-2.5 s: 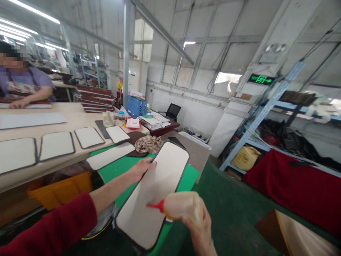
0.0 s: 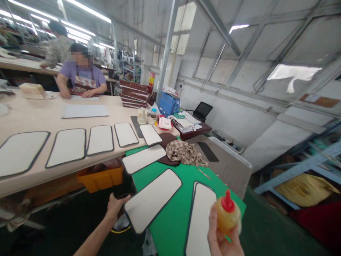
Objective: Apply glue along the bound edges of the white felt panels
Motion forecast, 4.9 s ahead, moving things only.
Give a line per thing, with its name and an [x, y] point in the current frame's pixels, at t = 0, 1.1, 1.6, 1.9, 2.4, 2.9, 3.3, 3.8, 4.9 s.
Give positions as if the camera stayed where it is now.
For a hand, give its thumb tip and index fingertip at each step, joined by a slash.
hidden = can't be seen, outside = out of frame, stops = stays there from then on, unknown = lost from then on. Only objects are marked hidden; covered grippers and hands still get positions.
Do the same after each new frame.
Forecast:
glue squeeze bottle with red nozzle: [228, 214] [241, 232] outside outside outside outside outside outside hidden
long white felt panel with dark binding: hidden [152, 180] [160, 192] stops
long white felt panel with dark binding: [201, 219] [201, 219] [201, 219] [205, 229] [208, 232] [217, 234] outside outside hidden
right hand: [232, 221]/[223, 210] [244, 238]/[236, 224] outside/[273, 252] outside outside outside outside outside unknown

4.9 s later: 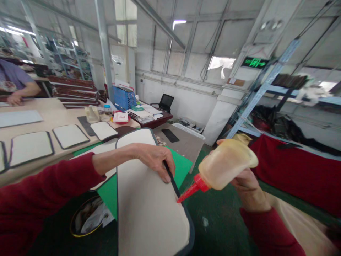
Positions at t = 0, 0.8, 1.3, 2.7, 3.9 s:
glue squeeze bottle with red nozzle: [224, 165] [227, 171] [225, 165] [230, 173] [224, 167]
long white felt panel with dark binding: [147, 196] [140, 196] [138, 195] [133, 181] [127, 182]
left hand: [168, 184]/[174, 185] [162, 182]/[169, 182] [161, 180]/[166, 181] [155, 162]/[155, 162] [146, 161]/[143, 164]
right hand: [230, 172]/[221, 142] [235, 167]/[223, 145] [230, 172]/[224, 144] [234, 179]/[234, 158] [226, 172]/[233, 157]

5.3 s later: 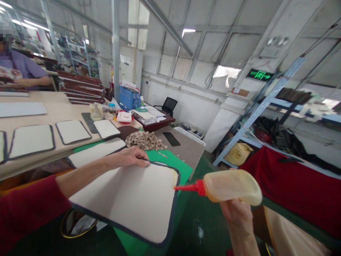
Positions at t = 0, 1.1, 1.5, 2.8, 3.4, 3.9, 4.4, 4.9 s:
glue squeeze bottle with red nozzle: [229, 186] [226, 193] [226, 192] [216, 176] [205, 167] [199, 169] [202, 167] [202, 173]
long white felt panel with dark binding: [131, 197] [125, 188] [124, 185] [132, 189] [123, 187] [122, 186] [123, 188] [126, 191]
left hand: [150, 164]/[146, 168] [148, 162]/[143, 165] [146, 160]/[143, 163] [140, 157]/[140, 160] [131, 157]/[134, 160] [130, 156]/[133, 158] [132, 156]/[133, 159] [135, 156]/[136, 159]
right hand: [232, 193]/[233, 171] [228, 203]/[233, 173] [229, 201]/[235, 174] [216, 179]/[227, 173] [206, 170]/[212, 165] [199, 171]/[205, 164] [203, 169]/[209, 164] [204, 175]/[209, 167]

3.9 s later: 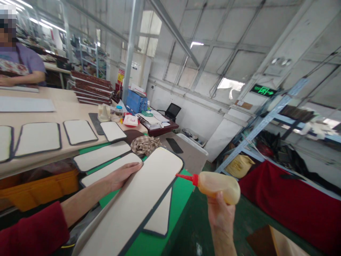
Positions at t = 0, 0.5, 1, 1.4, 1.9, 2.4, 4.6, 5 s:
glue squeeze bottle with red nozzle: [216, 186] [221, 185] [221, 191] [221, 194] [225, 196] [223, 199] [218, 218] [211, 221]
long white felt panel with dark binding: [136, 198] [137, 201] [141, 205] [143, 205] [149, 203] [148, 203] hidden hidden
left hand: [145, 166]/[146, 168] [147, 167]/[147, 170] [151, 168]/[151, 169] [155, 165]/[155, 168] [160, 160]/[159, 163] [159, 159]/[159, 162] unknown
right hand: [219, 190]/[223, 182] [223, 188]/[226, 182] [224, 194]/[226, 186] [223, 198]/[226, 188] [228, 200]/[231, 187] [226, 205]/[229, 189] [215, 224]/[228, 210] [205, 226]/[226, 218]

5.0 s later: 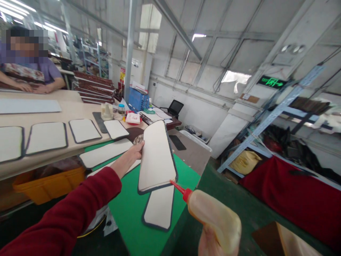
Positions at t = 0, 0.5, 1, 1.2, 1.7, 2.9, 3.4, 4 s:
glue squeeze bottle with red nozzle: [212, 216] [200, 206] [240, 184] [244, 175] [232, 187] [211, 203] [191, 181] [196, 177]
long white felt panel with dark binding: hidden [158, 152] [157, 173] [157, 184] [157, 189] hidden [173, 156] [176, 162]
right hand: [206, 221]/[228, 214] [203, 213]/[208, 200] [241, 188]/[247, 177] [245, 180]/[258, 170] [237, 196]/[242, 180] [219, 206]/[212, 197] [198, 183]/[193, 177] [202, 179]/[199, 171]

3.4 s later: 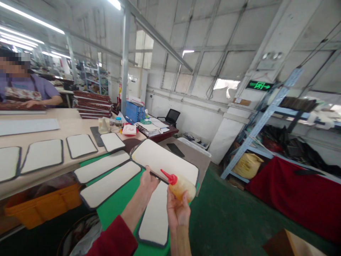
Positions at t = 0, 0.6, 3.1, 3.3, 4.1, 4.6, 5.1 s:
glue squeeze bottle with red nozzle: [181, 188] [186, 183] hidden [244, 206] [242, 213] [241, 218] [239, 216]
long white felt panel with dark binding: [164, 164] [167, 170] [132, 196] [132, 196] [131, 197] [125, 190] [125, 192]
left hand: [150, 166]/[157, 162] [149, 184]/[153, 182] [148, 177]/[161, 170] [148, 177]/[160, 171] [146, 177]/[158, 173] [144, 172]/[156, 167] [145, 171]/[155, 166]
right hand: [187, 189]/[183, 183] [192, 184]/[190, 176] unknown

